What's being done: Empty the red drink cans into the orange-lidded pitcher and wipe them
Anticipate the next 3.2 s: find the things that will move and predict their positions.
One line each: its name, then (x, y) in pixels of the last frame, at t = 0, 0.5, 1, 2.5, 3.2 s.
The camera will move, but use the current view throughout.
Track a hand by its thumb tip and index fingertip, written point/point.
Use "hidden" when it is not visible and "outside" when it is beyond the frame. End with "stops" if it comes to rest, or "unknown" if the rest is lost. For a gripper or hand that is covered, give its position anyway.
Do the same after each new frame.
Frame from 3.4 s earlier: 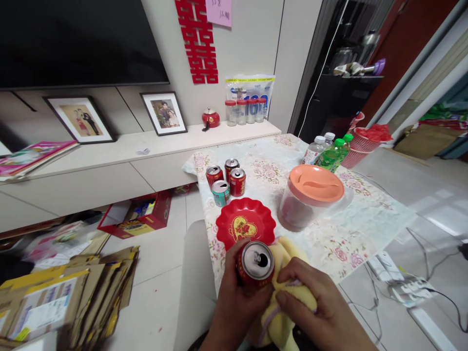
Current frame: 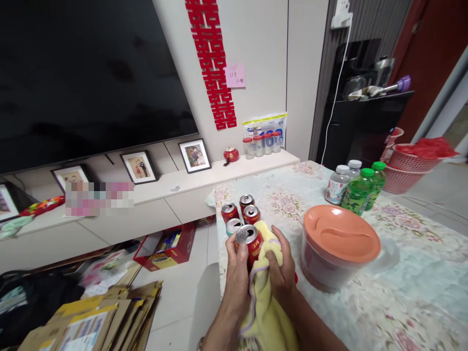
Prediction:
red drink can: (249, 244) (248, 250) hidden (248, 254) (241, 255)
yellow cloth: (266, 292) (267, 295) (271, 293) (267, 300) (263, 302)
left hand: (240, 238)/(242, 231) (254, 246)/(245, 234) unknown
right hand: (268, 250)/(272, 227) (268, 246)/(265, 234) (269, 254)/(267, 238) (264, 257)/(265, 238) (257, 265)/(256, 249)

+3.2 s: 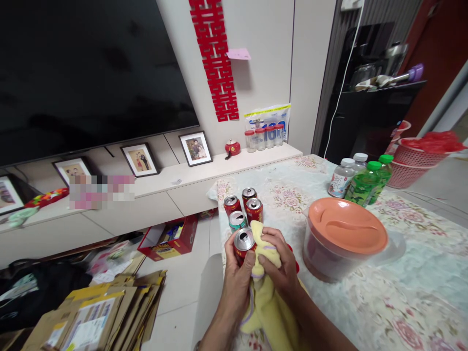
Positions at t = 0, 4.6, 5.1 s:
red drink can: (245, 246) (243, 240) (236, 232)
left hand: (250, 246)/(240, 232) (253, 233)/(234, 224) (244, 222)/(228, 217)

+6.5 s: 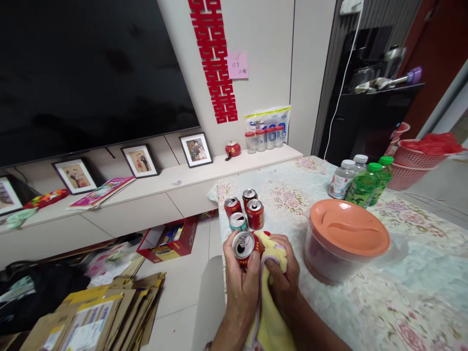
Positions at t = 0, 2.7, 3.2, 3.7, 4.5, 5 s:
red drink can: (246, 250) (251, 252) (253, 258) (255, 257) (259, 268) (253, 258)
yellow cloth: (271, 291) hidden hidden (279, 287) (281, 291) (279, 292)
left hand: (252, 246)/(239, 233) (256, 252)/(241, 231) (267, 257)/(250, 239) (266, 259)/(247, 238) (267, 269)/(257, 251) (259, 266)/(250, 237)

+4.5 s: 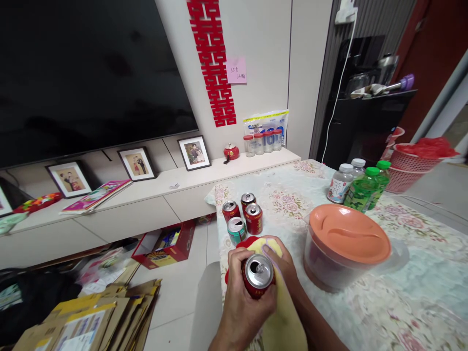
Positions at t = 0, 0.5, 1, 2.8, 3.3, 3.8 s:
red drink can: (258, 276) (251, 266) (247, 260) (251, 265) (245, 261) (254, 267)
left hand: (266, 277)/(256, 257) (258, 274)/(249, 243) (262, 259)/(236, 243) (260, 270)/(247, 240) (264, 257)/(235, 243) (268, 269)/(252, 248)

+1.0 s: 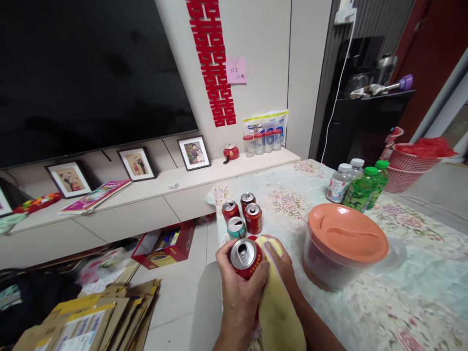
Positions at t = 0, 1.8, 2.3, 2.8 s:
red drink can: (246, 259) (250, 264) (244, 260) (253, 267)
left hand: (262, 258)/(236, 243) (259, 269)/(247, 240) (263, 257)/(235, 242) (268, 268)/(252, 247)

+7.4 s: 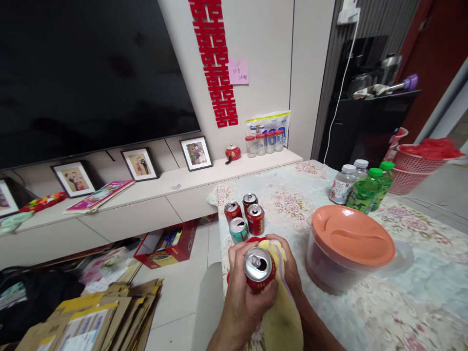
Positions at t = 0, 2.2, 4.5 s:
left hand: (269, 275)/(260, 247) (272, 280)/(249, 248) (273, 277)/(254, 241)

